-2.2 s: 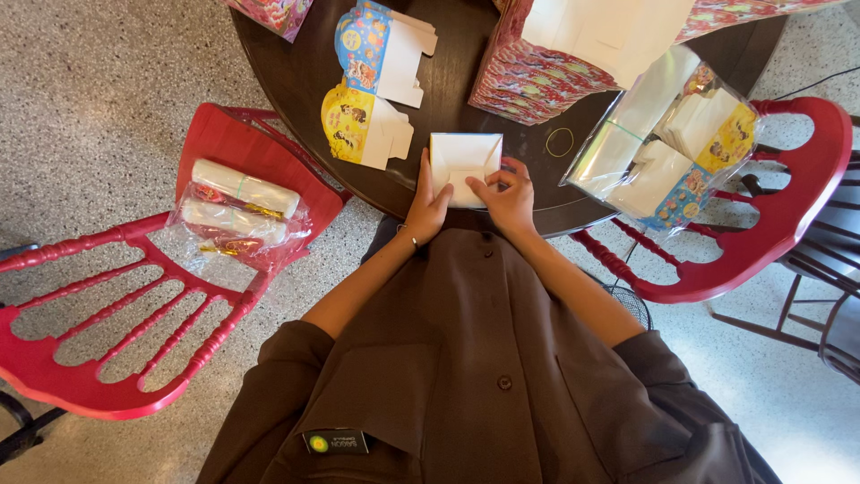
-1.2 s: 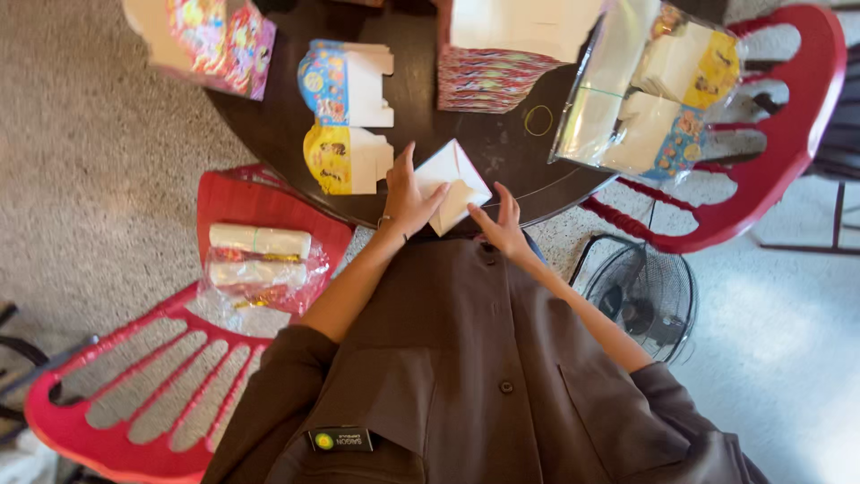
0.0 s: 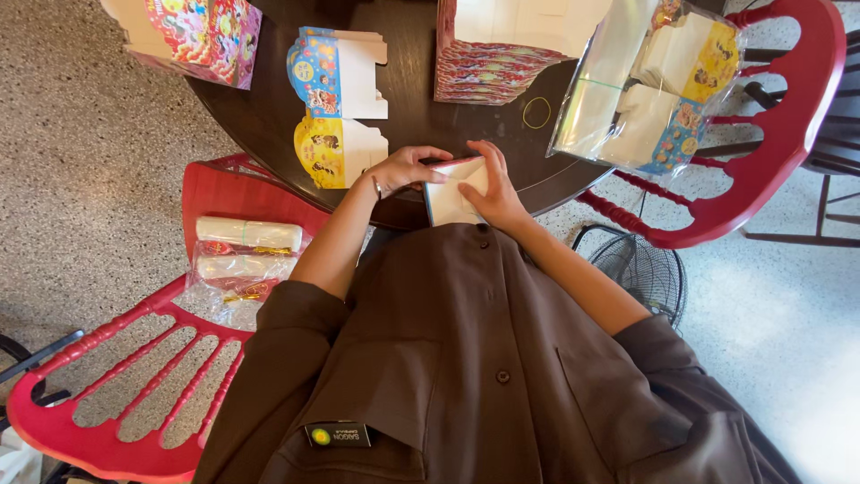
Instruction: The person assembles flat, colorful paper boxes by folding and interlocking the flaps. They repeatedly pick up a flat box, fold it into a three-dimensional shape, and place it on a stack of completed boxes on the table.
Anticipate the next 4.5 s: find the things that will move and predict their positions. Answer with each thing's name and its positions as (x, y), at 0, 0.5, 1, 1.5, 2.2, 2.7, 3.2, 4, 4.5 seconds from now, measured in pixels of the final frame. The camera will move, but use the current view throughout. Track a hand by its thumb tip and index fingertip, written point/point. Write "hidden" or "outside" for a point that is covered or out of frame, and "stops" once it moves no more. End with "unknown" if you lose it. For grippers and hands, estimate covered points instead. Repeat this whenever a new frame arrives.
colorful paper box: (457, 192) (463, 195) (456, 200) (445, 205) outside outside outside stops
colorful paper box: (340, 113) (340, 113) (340, 113) (340, 113) (340, 113) (340, 113) (342, 116) (336, 112) (350, 130)
left hand: (442, 179)/(450, 162) (438, 175)/(446, 159) (424, 168)/(430, 158) (428, 198)/(410, 173) (362, 114)/(336, 64) (398, 170)/(340, 137) (388, 166)/(344, 135) (356, 161)/(338, 139) (337, 209)/(311, 173)
right hand: (465, 188)/(475, 146) (486, 174)/(489, 144) (479, 180)/(485, 146) (456, 195)/(460, 155) (580, 90)/(575, 75) (526, 24)/(509, 4) (463, 202)/(448, 200) (420, 190)/(415, 185) (372, 175)/(372, 165)

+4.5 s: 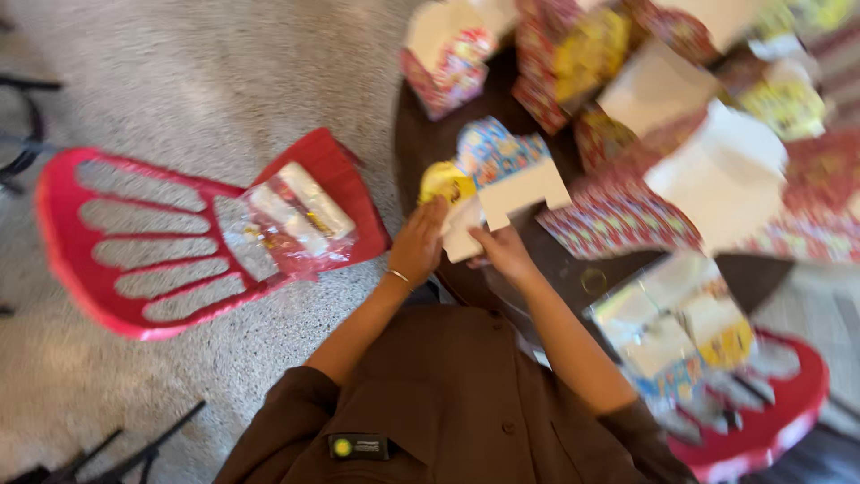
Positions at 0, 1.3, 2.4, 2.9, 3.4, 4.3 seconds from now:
colorful paper box: (494, 195) (477, 281) (509, 289) (496, 292) (498, 289) (499, 275)
left hand: (438, 238)/(443, 203) (434, 265)/(439, 259) (488, 300)/(485, 279) (496, 276)/(495, 265) (486, 269)/(488, 256) (483, 275)/(474, 230)
right hand: (475, 232)/(473, 225) (525, 278)/(500, 262) (526, 304)/(526, 287) (507, 278)/(509, 261) (516, 275)/(522, 263) (514, 279)/(533, 272)

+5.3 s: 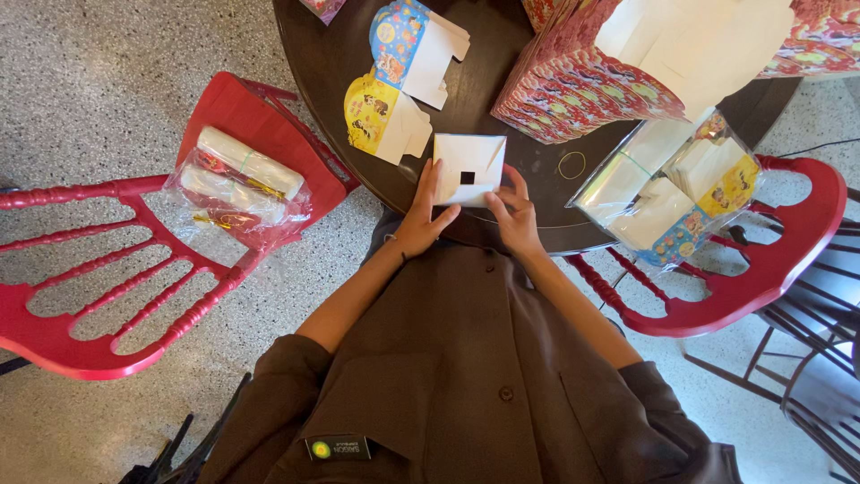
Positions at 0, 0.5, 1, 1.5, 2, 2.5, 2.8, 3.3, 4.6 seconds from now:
colorful paper box: (468, 169) (461, 175) (472, 184) (463, 206) (466, 206) (464, 219) (461, 220) (456, 209) (588, 118)
left hand: (457, 206)/(436, 159) (451, 193)/(421, 148) (450, 208)/(429, 179) (454, 179)/(448, 169) (446, 189)/(449, 177) (450, 186)/(451, 181) (443, 179)/(450, 176) (443, 190)/(438, 177) (462, 142)/(449, 74)
right hand: (487, 195)/(483, 191) (478, 192)/(487, 203) (480, 190)/(498, 172) (482, 194)/(505, 160) (494, 188)/(501, 161) (478, 198)/(483, 169) (472, 199)/(483, 164) (461, 204)/(478, 161) (637, 191)/(643, 172)

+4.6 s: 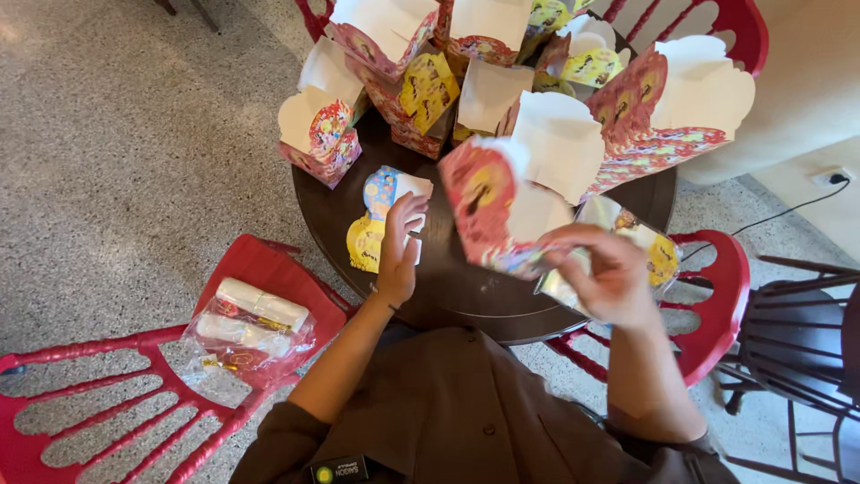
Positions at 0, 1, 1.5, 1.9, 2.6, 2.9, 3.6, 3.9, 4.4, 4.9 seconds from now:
colorful paper box: (504, 208) (564, 126) (576, 111) (571, 103) (560, 121) (552, 117) (547, 127) (548, 133) (548, 125) (539, 118)
tall stack of nested red paper boxes: (542, 168) (527, 190) (525, 176) (528, 176) (519, 183) (520, 180) (508, 185) (506, 181) (499, 180) (497, 179)
left hand: (423, 238)/(408, 193) (515, 208)/(494, 150) (506, 200)/(480, 140) (510, 204)/(486, 143) (495, 195)/(484, 132) (497, 194)/(471, 126) (514, 240)/(458, 189) (519, 218)/(455, 179) (513, 224)/(456, 178) (490, 206)/(452, 151)
right hand: (552, 254)/(550, 239) (560, 189)/(553, 166) (576, 180)/(578, 165) (576, 170)/(580, 152) (564, 173)/(566, 161) (560, 176)/(571, 151) (576, 169)/(577, 168) (579, 168)/(578, 165) (559, 173)/(573, 157) (571, 150)/(582, 132)

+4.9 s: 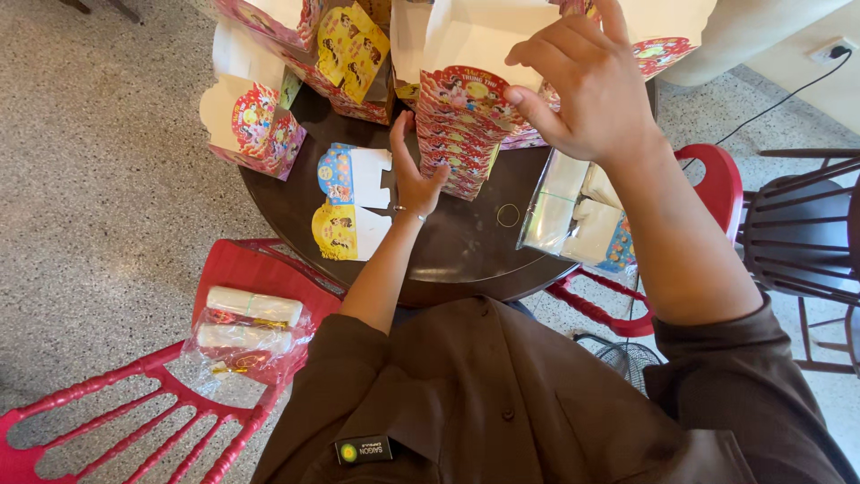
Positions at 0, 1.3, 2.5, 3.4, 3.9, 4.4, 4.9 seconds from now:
colorful paper box: (353, 203) (361, 186) (353, 213) (424, 257) (430, 236) (442, 247) (448, 256)
left hand: (451, 165)/(402, 111) (377, 234)/(334, 199) (337, 243)/(322, 215) (397, 253)/(387, 224) (414, 243)/(401, 203) (424, 262)/(430, 239) (440, 234)/(440, 230)
right hand: (515, 91)/(526, 67) (424, 253)/(420, 250) (383, 214)/(383, 168) (452, 240)/(444, 216) (460, 224)/(454, 215) (464, 243)/(460, 235) (458, 242)/(459, 225)

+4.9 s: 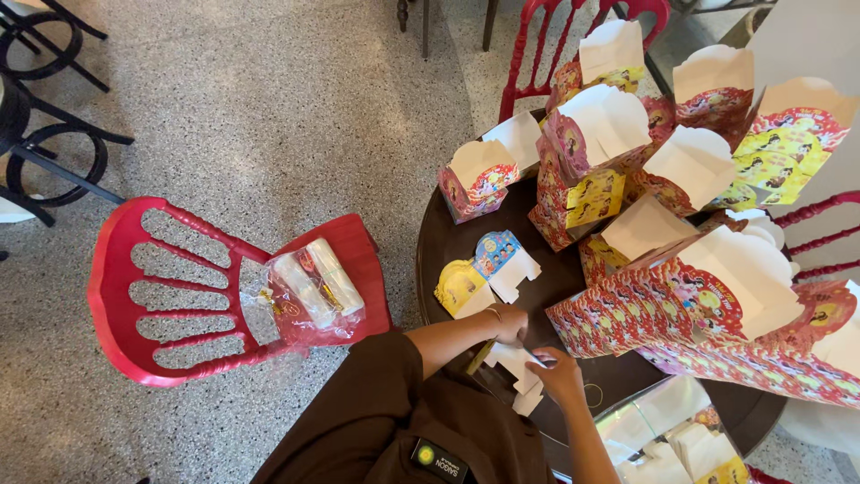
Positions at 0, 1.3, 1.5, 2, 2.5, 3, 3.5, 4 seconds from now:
colorful paper box: (511, 368) (525, 363) (525, 363) (523, 365) (525, 359) (528, 354) (529, 355) (534, 329)
left hand: (517, 346)/(517, 343) (521, 364)/(511, 324) (511, 348)/(514, 323) (512, 360)/(503, 328) (518, 357)/(512, 314) (520, 347)/(505, 315) (518, 352)/(507, 313) (517, 328)/(519, 288)
right hand: (528, 365)/(536, 352) (522, 375)/(556, 368) (523, 376)/(544, 388) (528, 373)/(540, 390) (533, 369)/(538, 386) (546, 362)/(544, 378) (532, 369)/(549, 373) (556, 367)/(567, 355)

